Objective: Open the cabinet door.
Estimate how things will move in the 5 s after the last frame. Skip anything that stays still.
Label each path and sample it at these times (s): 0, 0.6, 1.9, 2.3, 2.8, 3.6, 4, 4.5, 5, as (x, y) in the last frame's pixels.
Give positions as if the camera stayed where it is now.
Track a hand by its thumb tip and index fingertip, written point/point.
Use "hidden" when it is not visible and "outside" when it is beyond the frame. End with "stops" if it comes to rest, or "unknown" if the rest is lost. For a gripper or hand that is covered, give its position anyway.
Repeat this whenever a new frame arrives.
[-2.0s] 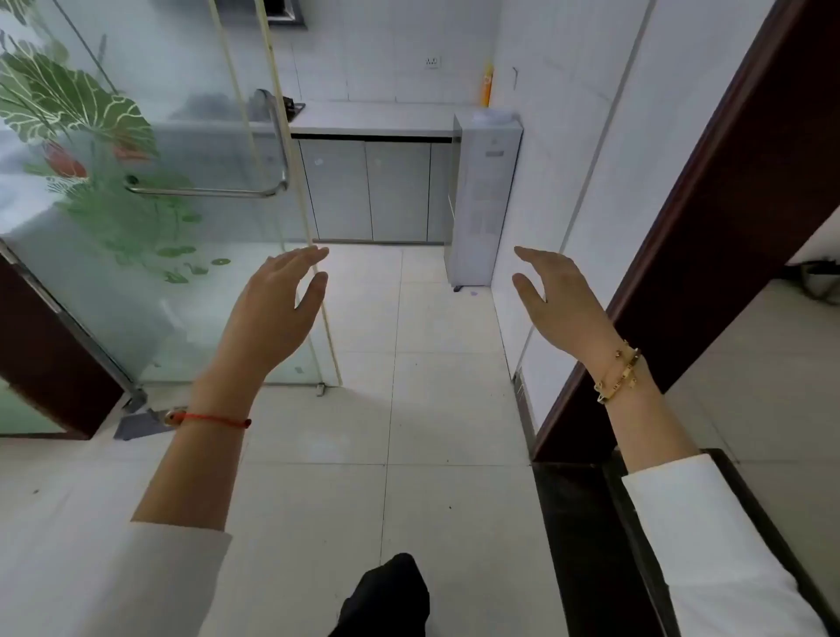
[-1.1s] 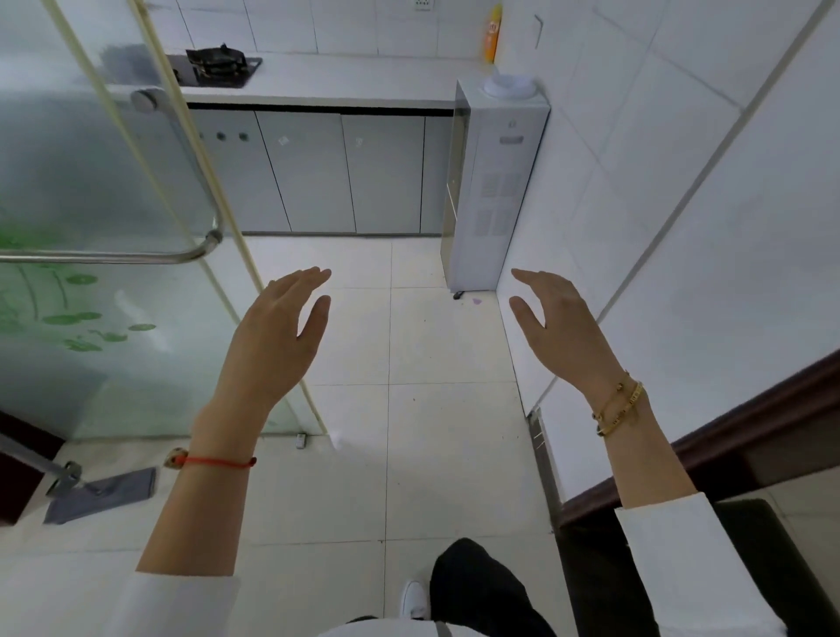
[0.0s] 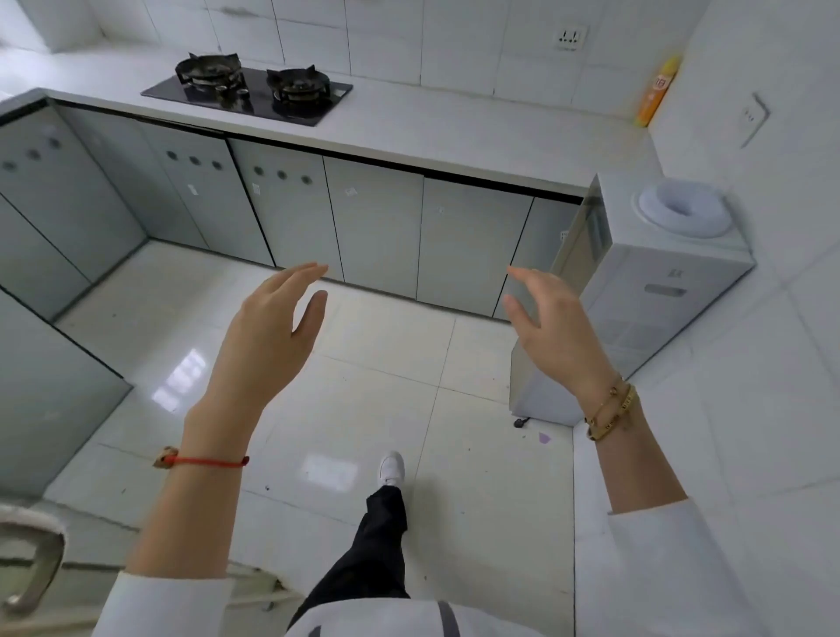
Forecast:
grey cabinet door with black trim: (377, 230) (377, 230) (377, 230) (377, 230) (377, 230) (377, 228) (373, 236) (363, 240) (352, 246)
left hand: (316, 296)/(322, 269) (352, 120)/(353, 110) (380, 159)/(379, 154) (386, 199)/(386, 191) (400, 188)/(402, 183) (411, 173)/(414, 171) (403, 185)/(405, 181) (398, 219)/(383, 199) (368, 230)/(355, 209)
right hand: (509, 296)/(509, 268) (457, 133)/(459, 122) (438, 153)/(438, 145) (426, 183)/(426, 172) (427, 184)/(427, 172) (426, 182)/(426, 171) (419, 186)/(414, 176) (398, 202)/(393, 189) (367, 214)/(361, 200)

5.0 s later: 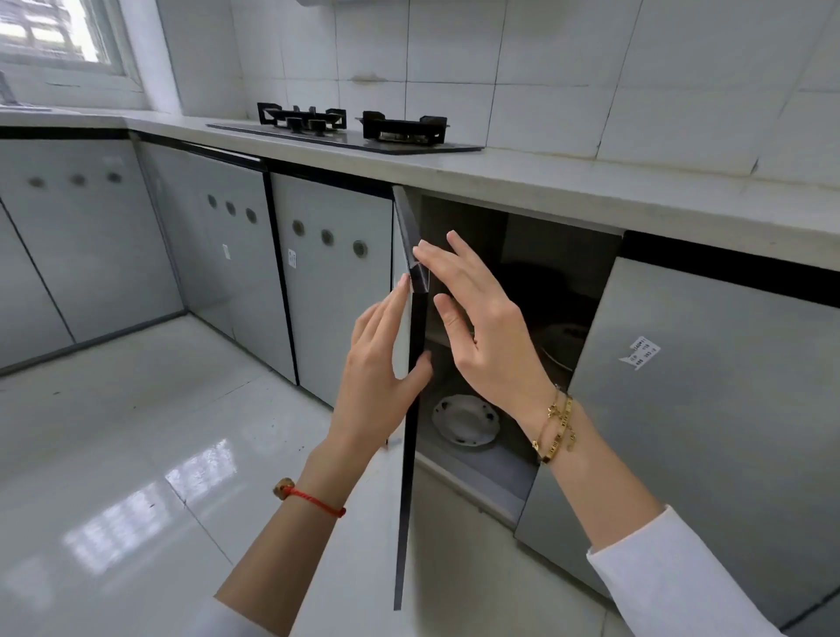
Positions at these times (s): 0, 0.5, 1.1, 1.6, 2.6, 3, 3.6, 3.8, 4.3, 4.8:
grey cabinet door with black trim: (407, 387) (348, 381) (321, 359) (322, 363) (310, 353) stops
grey cabinet door with black trim: (689, 433) (689, 433) (689, 433) (689, 433) (689, 433) (689, 433) (713, 442) (705, 457) (711, 530) outside
left hand: (429, 349)/(403, 276) (284, 329)/(272, 274) (198, 318)/(166, 252) (213, 313)/(171, 255) (524, 319)/(520, 277) (612, 307)/(600, 265) (617, 292)/(614, 271) (613, 303)/(612, 283) (628, 388)/(646, 357) outside
right hand: (437, 294)/(426, 244) (286, 273)/(260, 224) (192, 245)/(166, 195) (207, 256)/(194, 201) (594, 283)/(602, 244) (648, 282)/(659, 239) (633, 285)/(650, 241) (636, 292)/(654, 247) (683, 353)/(712, 291) outside

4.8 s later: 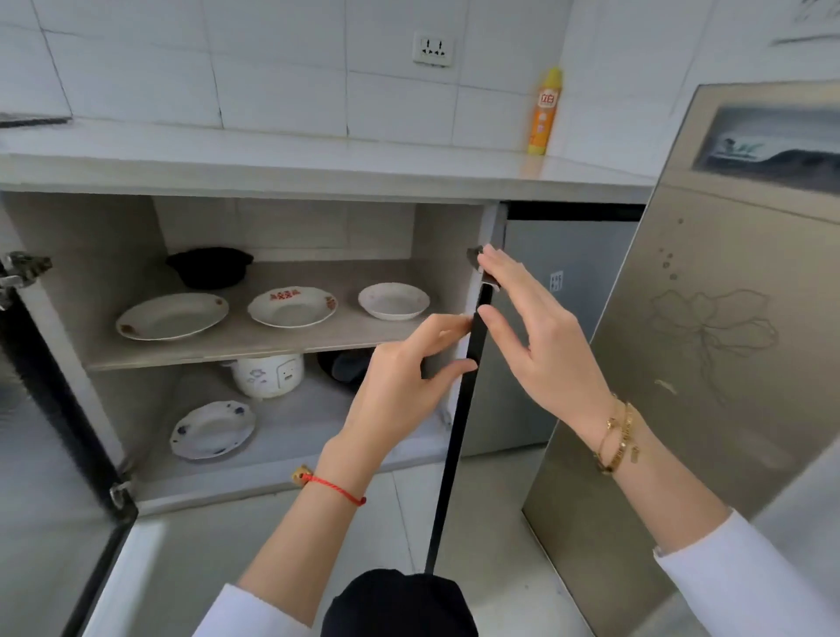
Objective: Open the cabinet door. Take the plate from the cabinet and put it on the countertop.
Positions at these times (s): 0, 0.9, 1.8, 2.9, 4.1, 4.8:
grey cabinet door with black trim: (462, 401) (548, 389) (450, 422) stops
white plate with orange fruit print: (172, 317) (172, 317) (172, 317) (172, 317) (170, 316) (180, 405)
left hand: (473, 363)/(470, 319) (685, 402)/(685, 323) (487, 357)/(484, 310) (121, 320)/(105, 307) (127, 336)/(117, 336) (124, 450)/(116, 429)
right hand: (483, 307)/(485, 253) (708, 319)/(715, 283) (583, 303)/(583, 261) (231, 290)/(232, 282) (221, 314)/(211, 311) (250, 402)/(240, 375)

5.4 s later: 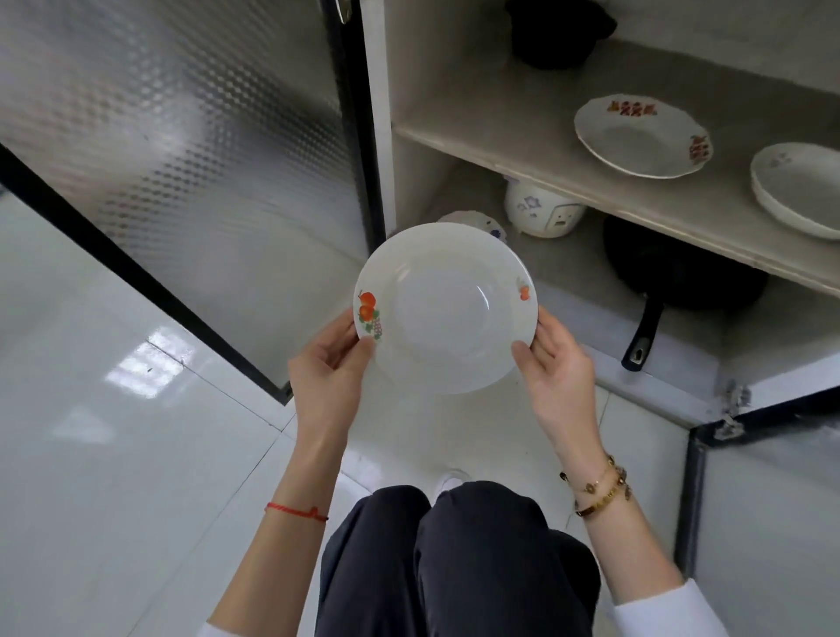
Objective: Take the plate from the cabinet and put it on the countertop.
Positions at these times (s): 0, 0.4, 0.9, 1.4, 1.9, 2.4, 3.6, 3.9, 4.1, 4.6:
white plate with orange fruit print: (445, 309) (417, 177) hidden hidden hidden outside outside stops
left hand: (371, 341)/(372, 307) (295, 220)/(280, 157) unknown
right hand: (513, 347)/(524, 303) (532, 244)/(553, 170) unknown

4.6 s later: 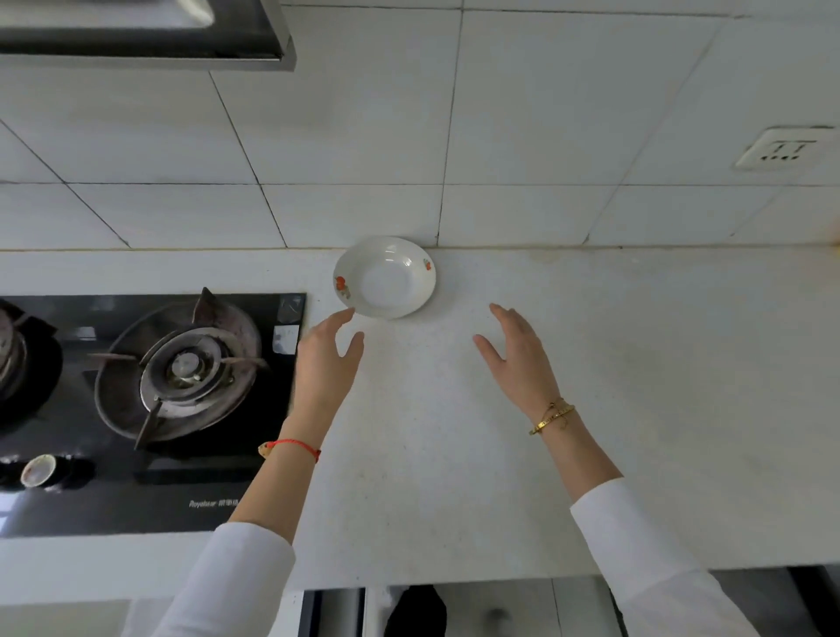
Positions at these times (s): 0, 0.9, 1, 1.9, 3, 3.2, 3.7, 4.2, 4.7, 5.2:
scalloped white plate with red pattern: (510, 499) (510, 499) (510, 499) (510, 499) (510, 499) (510, 499) (502, 475) (505, 503) (507, 578) (494, 588)
left hand: (361, 333)/(350, 310) outside outside outside (466, 521)/(464, 503) (468, 493)/(460, 476) (470, 471)/(464, 460) (473, 502)/(467, 484) (469, 578)/(462, 555) (457, 597)/(445, 571)
right hand: (479, 334)/(495, 305) outside outside outside (541, 515)/(548, 496) (540, 491)/(544, 478) (530, 466)/(529, 461) (533, 495)/(529, 484) (534, 560)/(535, 540) (524, 576)/(527, 551)

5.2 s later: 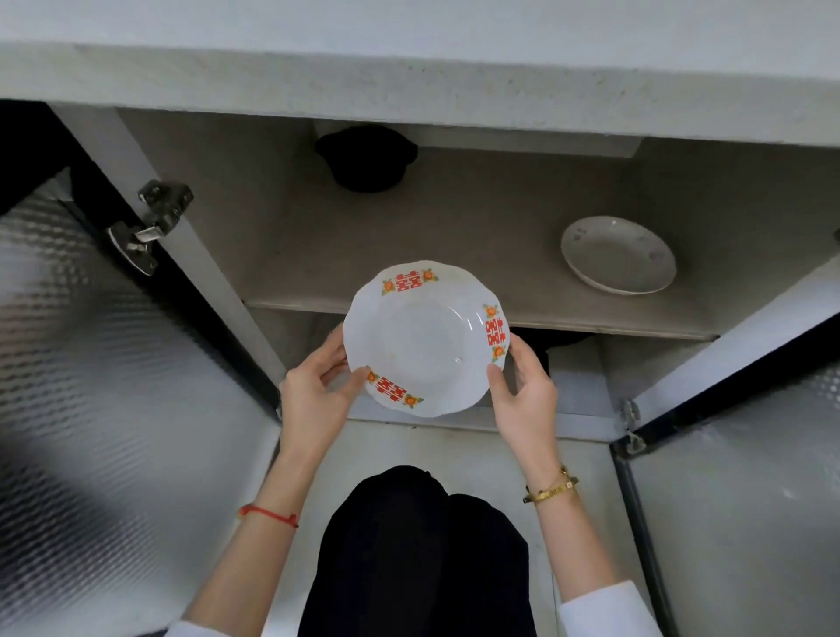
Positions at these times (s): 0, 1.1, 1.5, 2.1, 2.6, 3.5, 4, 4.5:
scalloped white plate with red pattern: (427, 339) hidden hidden outside outside outside outside outside

